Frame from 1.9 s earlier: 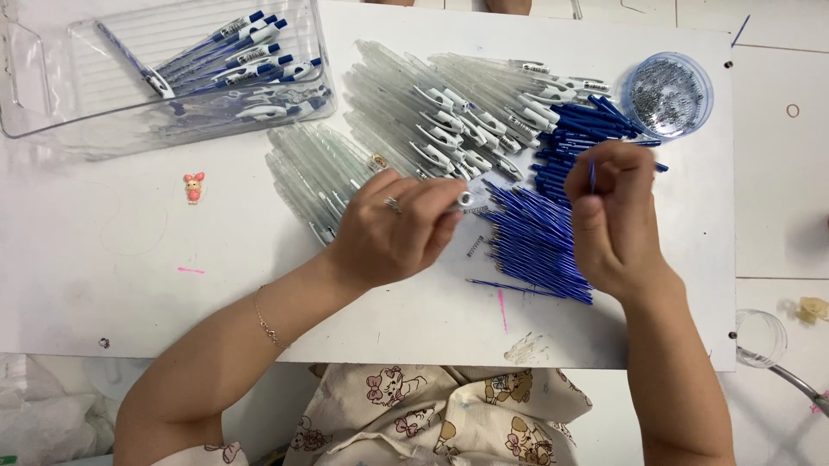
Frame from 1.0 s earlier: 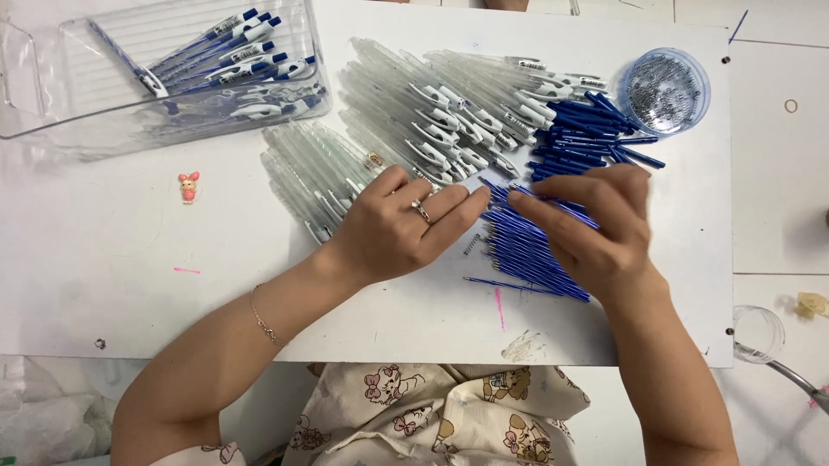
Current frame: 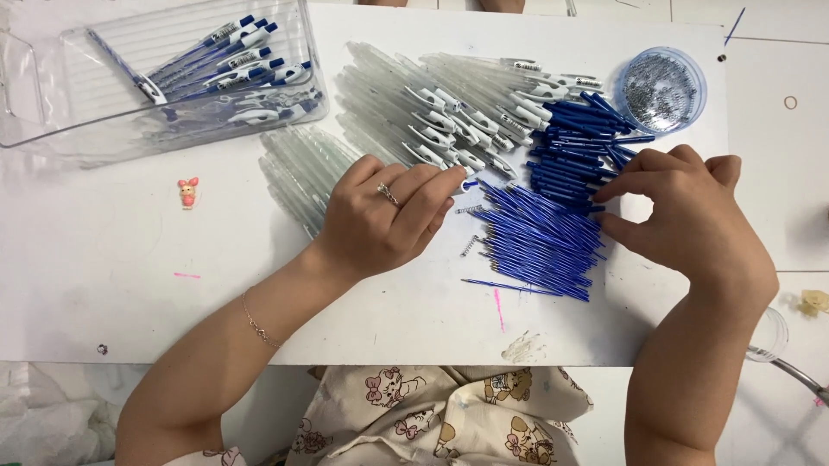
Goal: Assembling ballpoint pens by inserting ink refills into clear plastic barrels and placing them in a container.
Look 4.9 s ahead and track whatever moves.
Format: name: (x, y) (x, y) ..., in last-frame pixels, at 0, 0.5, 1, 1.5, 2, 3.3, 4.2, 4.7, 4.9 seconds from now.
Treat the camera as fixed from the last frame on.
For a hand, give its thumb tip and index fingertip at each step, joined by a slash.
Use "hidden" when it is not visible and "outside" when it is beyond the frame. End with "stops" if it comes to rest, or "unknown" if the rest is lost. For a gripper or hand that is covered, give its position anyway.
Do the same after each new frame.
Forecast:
clear pen barrel with white clip: (455, 188) (461, 195) (468, 203) (470, 201) hidden hidden hidden hidden hidden
clear pen barrel with white clip: hidden hidden hidden hidden hidden (425, 180) (443, 178) (450, 183) (453, 186)
dark blue pen plunger: (578, 206) (558, 190) (512, 200) (492, 197) hidden hidden hidden hidden hidden
left hand: (446, 184)/(459, 165) (443, 191)/(465, 170) (459, 200)/(473, 177) (456, 189)/(477, 178) (246, 78)/(258, 43) (443, 177)/(453, 179) (440, 183)/(441, 160) (449, 184)/(446, 164) (452, 186)/(450, 167)
right hand: (605, 229)/(605, 207) (582, 189)/(586, 195) (546, 201)/(550, 210) (491, 243)/(499, 187) (543, 180)/(538, 177) (478, 189)/(468, 191) (496, 209)/(500, 187) (518, 215)/(521, 206) (516, 214)/(520, 207)

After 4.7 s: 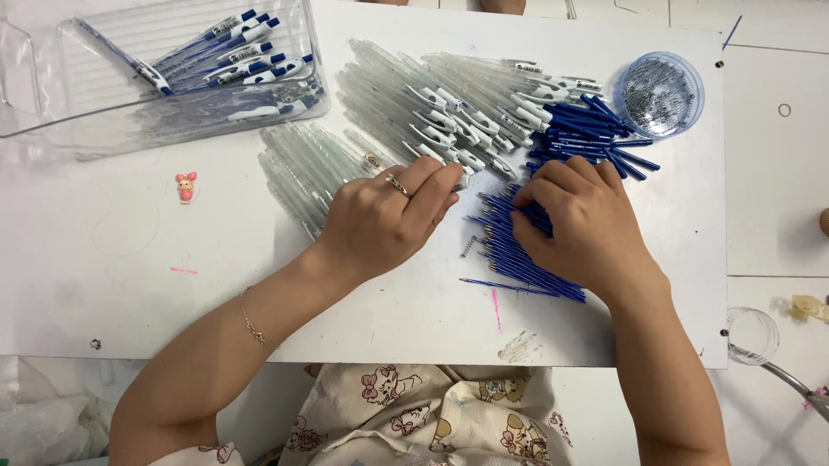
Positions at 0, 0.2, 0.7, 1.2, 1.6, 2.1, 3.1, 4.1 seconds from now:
clear pen barrel with white clip: (456, 183) (459, 185) (466, 196) (469, 204) (453, 187) (446, 175) (463, 197) hidden
thin blue ink refill: hidden hidden (507, 196) (493, 201) (492, 178) hidden hidden hidden
dark blue pen plunger: hidden hidden hidden (632, 155) (632, 155) (637, 157) (533, 194) hidden
left hand: (455, 183)/(452, 163) (457, 185)/(456, 167) (464, 192)/(461, 178) (470, 200)/(462, 188) (456, 193)/(465, 173) (441, 181)/(454, 161) (455, 195)/(463, 186) (288, 39)/(307, 24)
right hand: (520, 216)/(524, 207) (518, 215)/(523, 208) (529, 184)/(523, 188) (522, 196)/(506, 200) (658, 173)/(705, 143) (659, 179)/(659, 155) (571, 194)/(569, 199) (585, 145)/(591, 116)

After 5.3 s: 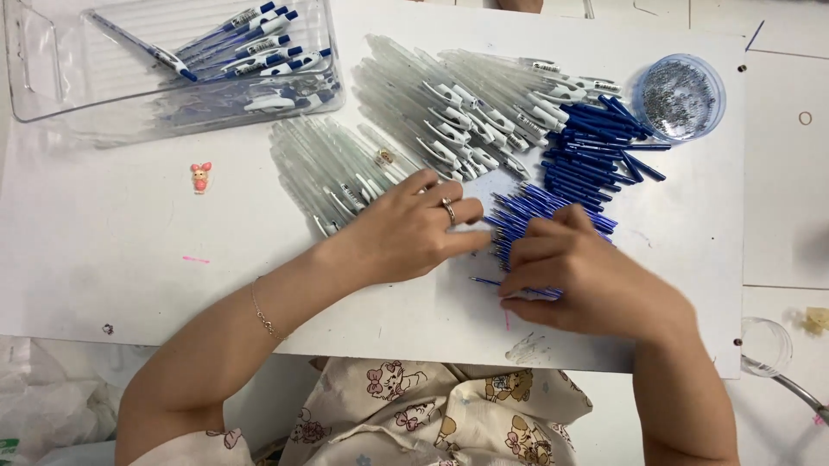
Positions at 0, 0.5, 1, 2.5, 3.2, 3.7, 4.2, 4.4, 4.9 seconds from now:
thin blue ink refill: (514, 287) (516, 291) (524, 213) (517, 204) hidden hidden hidden hidden hidden
dark blue pen plunger: hidden hidden hidden hidden hidden (612, 170) (611, 170) (602, 136) (533, 186)
left hand: (460, 233)/(478, 231) (447, 247)/(460, 246) (466, 192)/(467, 190) (447, 192)/(455, 182) (482, 216)/(484, 218) (471, 189)/(476, 174) (452, 194)/(483, 185) (458, 178)/(482, 166) (469, 187)/(483, 176)
right hand: (511, 306)/(509, 299) (504, 297)/(500, 289) (539, 213)/(542, 212) (535, 204)/(536, 199) (504, 238)/(502, 222) (619, 176)/(621, 160) (618, 181)/(617, 174) (645, 141)/(634, 134) (580, 180)/(563, 186)

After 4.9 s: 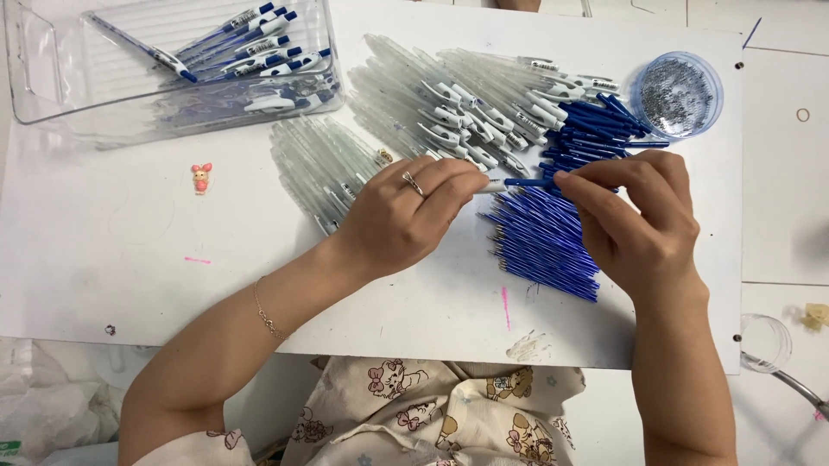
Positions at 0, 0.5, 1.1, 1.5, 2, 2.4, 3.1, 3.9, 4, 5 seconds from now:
clear pen barrel with white clip: (482, 188) (493, 199) (270, 11) hidden hidden hidden hidden hidden hidden hidden
clear pen barrel with white clip: hidden hidden hidden hidden hidden (438, 168) (444, 176) (449, 186) (451, 187) hidden
dark blue pen plunger: (530, 183) (523, 193) (301, 3) hidden hidden hidden hidden hidden hidden hidden
pinch of small metal springs: hidden hidden hidden hidden hidden hidden (540, 166) hidden hidden (484, 183)
left hand: (466, 184)/(480, 173) (477, 199)/(490, 188) (245, 15)/outside (358, 109)/(379, 103) (435, 149)/(433, 147) (451, 163)/(458, 167) (455, 166)/(456, 171) (457, 183)/(458, 183) (456, 187)/(463, 179) (467, 184)/(474, 174)
right hand: (577, 176)/(560, 182) (541, 198)/(539, 187) (641, 113)/(640, 98) (661, 112)/(656, 103) (663, 118)/(660, 107) (678, 113)/(674, 99) (568, 168)/(567, 161) (512, 185)/(506, 171) (510, 190)/(499, 170) (501, 183)/(498, 184)

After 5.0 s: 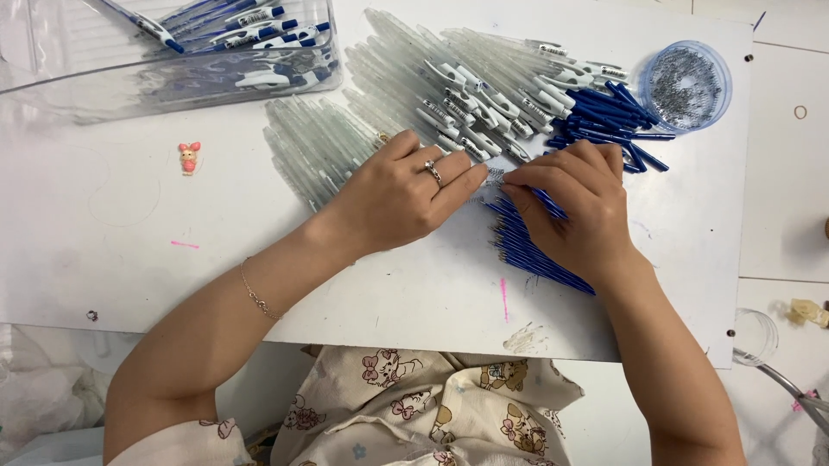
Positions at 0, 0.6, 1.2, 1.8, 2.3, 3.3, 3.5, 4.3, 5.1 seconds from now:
clear pen barrel with white clip: hidden hidden hidden (485, 194) (464, 140) (493, 179) (492, 184) (488, 175) hidden
thin blue ink refill: hidden hidden (518, 191) (497, 199) (497, 136) hidden hidden hidden hidden
thin blue ink refill: hidden hidden (527, 281) (504, 277) stops
dark blue pen plunger: hidden hidden hidden hidden hidden (564, 185) (538, 189) (522, 193) hidden
left hand: (474, 175)/(482, 165) (471, 170)/(487, 162) (472, 174)/(490, 168) (483, 190)/(487, 189) (454, 140)/(465, 109) (479, 177)/(495, 160) (477, 181)/(495, 165) (478, 184)/(501, 174) (253, 41)/(266, 1)
right hand: (508, 175)/(506, 176) (502, 215)/(507, 205) (527, 192)/(523, 191) (499, 203)/(502, 202) (633, 164)/(637, 169) (597, 211)/(613, 207) (572, 215)/(586, 211) (548, 205)/(544, 200) (527, 218)/(515, 207)

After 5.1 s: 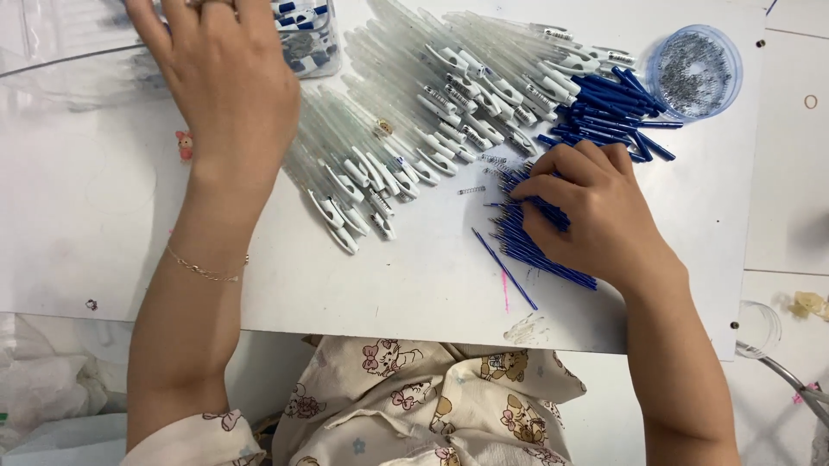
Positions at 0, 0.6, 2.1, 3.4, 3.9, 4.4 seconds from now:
clear pen barrel with white clip: hidden hidden (453, 168) (471, 191) (481, 167) (488, 168)
thin blue ink refill: (533, 195) (531, 189) (525, 177) (533, 185) (520, 161) hidden
left hand: (244, 19)/outside (473, 192)/(465, 182) (437, 166)/(448, 145) (483, 188)/(520, 173) (475, 164)/(490, 146) (475, 169)/(509, 161)
right hand: (531, 208)/(518, 196) (553, 190)/(550, 188) (544, 184)/(541, 180) (559, 181)/(549, 197) (641, 166)/(622, 158) (595, 164)/(594, 149)

